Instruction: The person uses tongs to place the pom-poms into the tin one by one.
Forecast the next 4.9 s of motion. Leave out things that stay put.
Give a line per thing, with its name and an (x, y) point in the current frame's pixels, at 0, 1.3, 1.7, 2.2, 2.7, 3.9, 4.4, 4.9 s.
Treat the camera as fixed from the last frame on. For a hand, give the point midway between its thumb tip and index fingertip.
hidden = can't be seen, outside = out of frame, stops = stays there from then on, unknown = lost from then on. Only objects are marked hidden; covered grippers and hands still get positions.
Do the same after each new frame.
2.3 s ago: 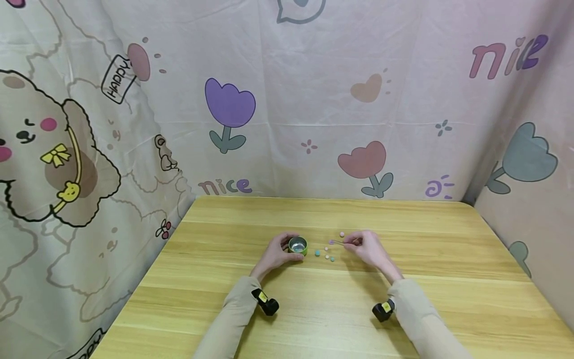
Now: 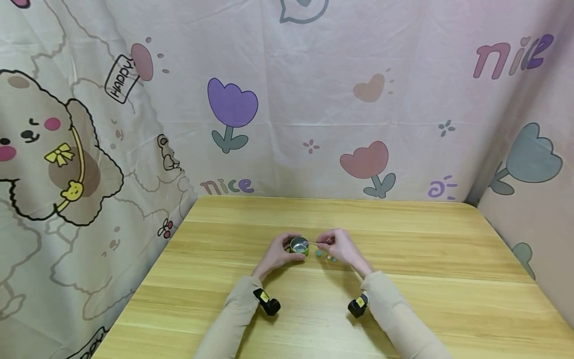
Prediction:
small thin tongs: (316, 243) (352, 240) (355, 238) (354, 236) (354, 235) (355, 235) (354, 236) (349, 237)
right hand: (312, 247) (347, 243) (352, 241) (351, 240) (351, 239) (352, 239) (351, 239) (345, 241)

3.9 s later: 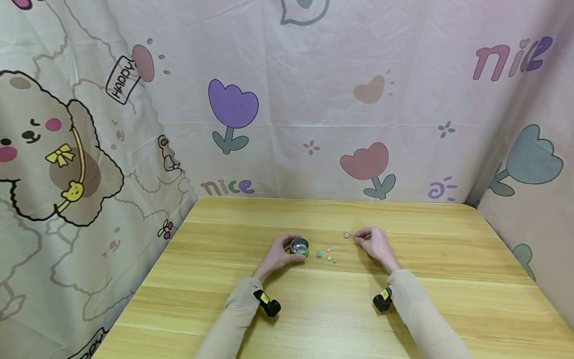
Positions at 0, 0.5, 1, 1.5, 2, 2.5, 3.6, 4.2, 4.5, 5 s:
small thin tongs: (355, 236) (354, 237) (349, 238) (341, 239) (332, 240) (324, 242) (315, 243) (319, 244) (324, 246) (337, 251)
pink pom-pom: (346, 235) (345, 236) (339, 236) (330, 238) (322, 239) (314, 241) (305, 242) hidden hidden hidden
right hand: (352, 240) (351, 240) (345, 242) (337, 244) (328, 246) (320, 247) (309, 247) (314, 248) (321, 250) (334, 255)

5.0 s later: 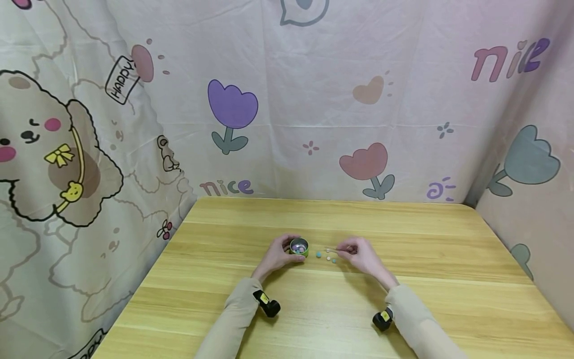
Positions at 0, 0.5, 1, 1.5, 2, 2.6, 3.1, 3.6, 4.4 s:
small thin tongs: (336, 251) (341, 257) (345, 259) (347, 260) (347, 260) (346, 259) (342, 256) (336, 254) (323, 249)
small teal pom-pom: (334, 260) (334, 260) (334, 260) (337, 260) (338, 260) (337, 260) (333, 257) (327, 254) (313, 248)
right hand: (333, 255) (339, 260) (342, 264) (345, 265) (345, 265) (343, 264) (339, 260) (332, 258) (319, 252)

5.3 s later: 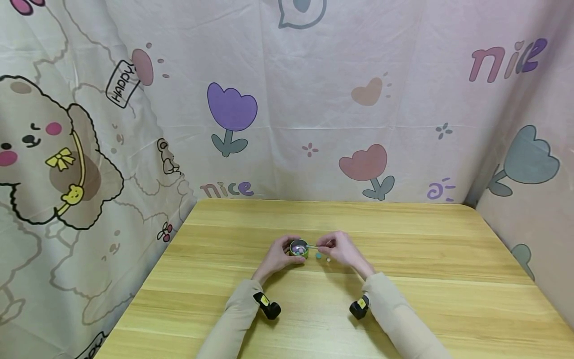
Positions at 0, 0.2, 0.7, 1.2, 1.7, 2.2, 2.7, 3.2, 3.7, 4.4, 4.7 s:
small thin tongs: (316, 247) (316, 247) (315, 245) (318, 245) (328, 249) (337, 254) (339, 258) (339, 258) (339, 258) (337, 255) (334, 252)
right hand: (313, 251) (312, 250) (311, 249) (314, 249) (326, 253) (334, 259) (337, 263) (337, 263) (336, 261) (334, 259) (332, 257)

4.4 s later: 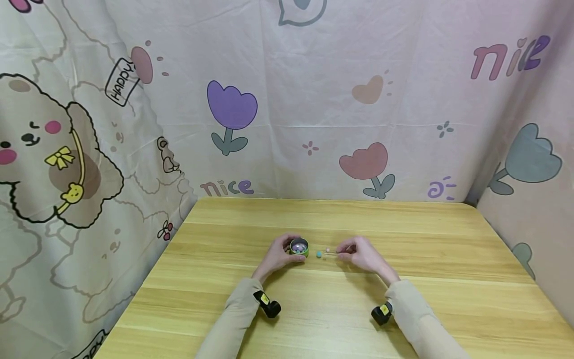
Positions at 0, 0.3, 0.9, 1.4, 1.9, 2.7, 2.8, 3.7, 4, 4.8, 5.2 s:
small thin tongs: (337, 253) (335, 250) (329, 248) (323, 244) (317, 242) (315, 241) (314, 241) (318, 242) (326, 244) (336, 247) (339, 248)
small white pom-pom: (326, 253) (324, 250) (319, 248) (312, 244) (307, 242) (304, 242) (303, 242) hidden hidden hidden hidden
right hand: (334, 258) (332, 256) (326, 251) (320, 248) (314, 246) (311, 245) (310, 245) (314, 247) (323, 248) (334, 250) (337, 252)

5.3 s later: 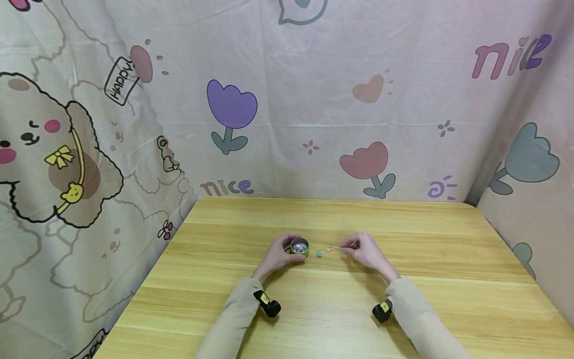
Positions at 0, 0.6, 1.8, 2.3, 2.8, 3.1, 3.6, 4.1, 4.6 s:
small thin tongs: (339, 247) (339, 248) (338, 249) (338, 249) (337, 248) (335, 248) (334, 247) (331, 247) (325, 246)
small pale pink pom-pom: (328, 249) (328, 249) (328, 249) (328, 249) (327, 249) (326, 249) (324, 248) (321, 247) (315, 246)
right hand: (338, 252) (337, 253) (336, 254) (336, 254) (335, 253) (334, 253) (333, 252) (328, 251) (322, 250)

